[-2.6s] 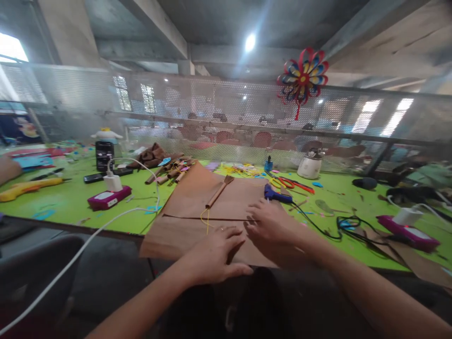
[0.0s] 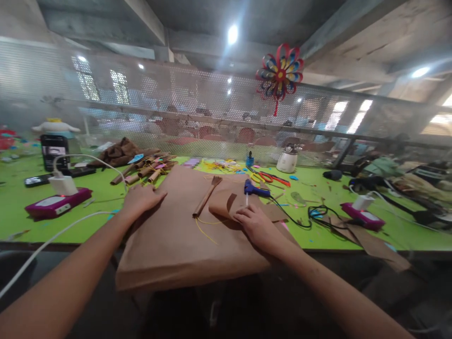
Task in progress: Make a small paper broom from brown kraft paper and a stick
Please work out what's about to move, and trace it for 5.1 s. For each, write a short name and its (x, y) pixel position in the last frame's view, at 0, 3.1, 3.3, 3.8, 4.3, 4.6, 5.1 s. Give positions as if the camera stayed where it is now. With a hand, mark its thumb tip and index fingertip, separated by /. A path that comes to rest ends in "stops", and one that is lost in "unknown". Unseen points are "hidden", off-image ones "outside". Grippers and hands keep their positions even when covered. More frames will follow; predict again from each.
brown kraft paper strip: (233, 207) (207, 185) (206, 188) (206, 205) (208, 216) (209, 218) (208, 220)
left hand: (167, 192)/(156, 193) (204, 175)/(209, 176) (207, 177)/(212, 177) (207, 178)/(213, 180) (215, 186)/(222, 191) (219, 190)/(226, 194) (219, 187)/(223, 189)
right hand: (242, 223)/(232, 218) (217, 208)/(206, 207) (211, 216)/(206, 224) (219, 231)/(194, 233) (234, 179)/(234, 180) (227, 186)/(235, 193) (226, 189)/(233, 195)

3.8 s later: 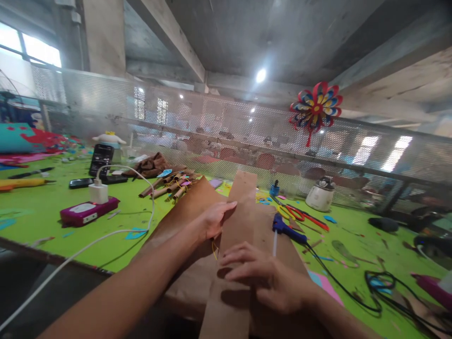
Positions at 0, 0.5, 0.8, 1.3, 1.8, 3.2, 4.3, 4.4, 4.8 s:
brown kraft paper strip: (234, 240) (236, 256) (237, 259) (236, 262) (229, 279) (214, 286) (213, 291) stops
left hand: (239, 206)/(245, 209) (249, 218)/(254, 225) (252, 223)/(258, 230) (252, 220)/(256, 222) (247, 207)/(255, 218) (253, 230)/(257, 222) (255, 221)/(253, 226) (255, 222)/(254, 228) (254, 228)/(254, 228)
right hand: (255, 286)/(225, 284) (271, 213)/(269, 213) (262, 220)/(271, 231) (260, 223)/(267, 232) (267, 229)/(258, 224) (260, 228)/(260, 234) (256, 239)/(258, 235) (255, 240)/(257, 235) (258, 235)/(256, 231)

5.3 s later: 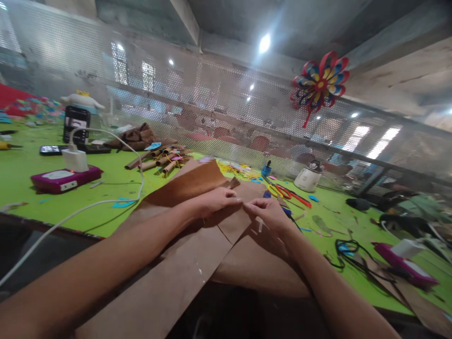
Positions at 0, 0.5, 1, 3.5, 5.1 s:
brown kraft paper strip: (198, 259) (257, 257) (240, 246) (266, 188) (243, 178)
left hand: (246, 203)/(239, 208) (246, 202)/(236, 208) (246, 203)/(240, 209) (227, 185)/(229, 186) (240, 184)/(240, 190)
right hand: (245, 207)/(248, 215) (243, 208)/(247, 216) (244, 209)/(246, 214) (278, 186)/(275, 189) (241, 211)/(245, 220)

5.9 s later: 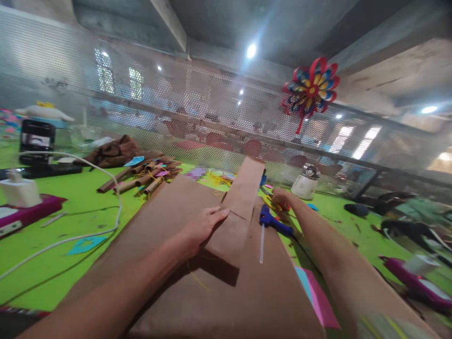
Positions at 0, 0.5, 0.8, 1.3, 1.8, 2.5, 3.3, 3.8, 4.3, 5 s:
brown kraft paper strip: (237, 209) (238, 210) (245, 210) (255, 215) (255, 220) (256, 219) (255, 224) (246, 243) (248, 242) (230, 229)
scissors with yellow and red handles: (272, 197) (295, 195) (328, 250) (303, 280) (294, 277) (295, 274) (298, 276) (294, 276) (292, 271) (292, 244)
left hand: (233, 214)/(235, 217) (233, 213)/(238, 215) (236, 216)/(240, 217) (242, 226)/(249, 223) (242, 228)/(248, 228) (242, 229)/(247, 229) (244, 230)/(250, 233) (247, 235)/(251, 241) (246, 235)/(251, 239) (229, 207)/(233, 209)
right hand: (266, 191)/(267, 190) (295, 199)/(294, 191) (319, 258)/(305, 242) (297, 297)/(285, 269) (288, 291)/(280, 266) (289, 287)/(279, 257) (289, 286)/(280, 263) (287, 284)/(278, 268) (284, 282)/(277, 263) (274, 237)/(274, 234)

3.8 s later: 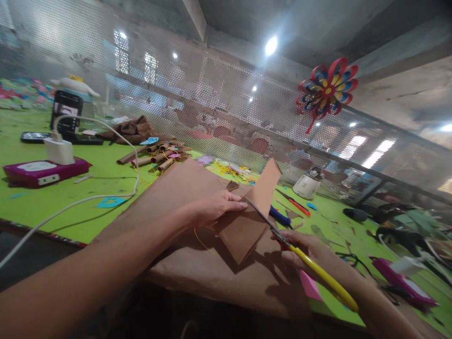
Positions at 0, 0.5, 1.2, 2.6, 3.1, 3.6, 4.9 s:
brown kraft paper strip: (249, 217) (250, 216) (235, 205) (242, 198) (217, 161) (221, 164) (223, 168)
scissors with yellow and red handles: (288, 246) (287, 243) (290, 220) (276, 198) (261, 206) hidden (257, 207)
left hand: (251, 209)/(254, 216) (249, 210)/(254, 215) (236, 186)/(239, 189) (241, 191)/(240, 191) (216, 155)/(218, 152) (220, 160)/(222, 155) (223, 162)/(226, 159)
right hand: (281, 254)/(274, 244) (278, 253)/(273, 241) (274, 216)/(274, 216) (263, 193)/(264, 183) (251, 208)/(245, 202) unknown

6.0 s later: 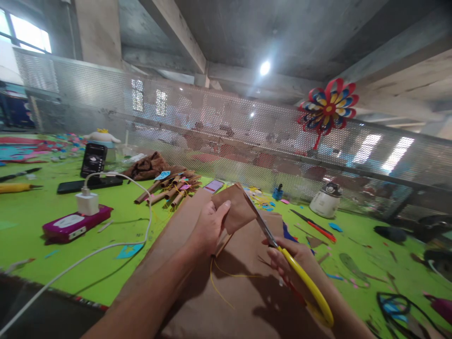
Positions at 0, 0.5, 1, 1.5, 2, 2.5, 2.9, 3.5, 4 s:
brown kraft paper strip: (235, 208) (242, 214) (246, 219) (247, 220) (246, 227) (249, 240) (250, 249) (251, 264) (260, 255)
scissors with yellow and red handles: (278, 249) (279, 247) (279, 246) (288, 237) (294, 242) (343, 259) (321, 230) (319, 238) (319, 238)
red and black utility knife: (319, 229) (319, 229) (319, 229) (319, 229) (319, 229) (319, 229) (319, 229) (311, 221) (361, 302)
left hand: (235, 203)/(237, 203) (243, 209)/(248, 204) (248, 213)/(251, 208) (245, 214)/(248, 211) (245, 222)/(239, 220) (249, 238)/(249, 228) unknown

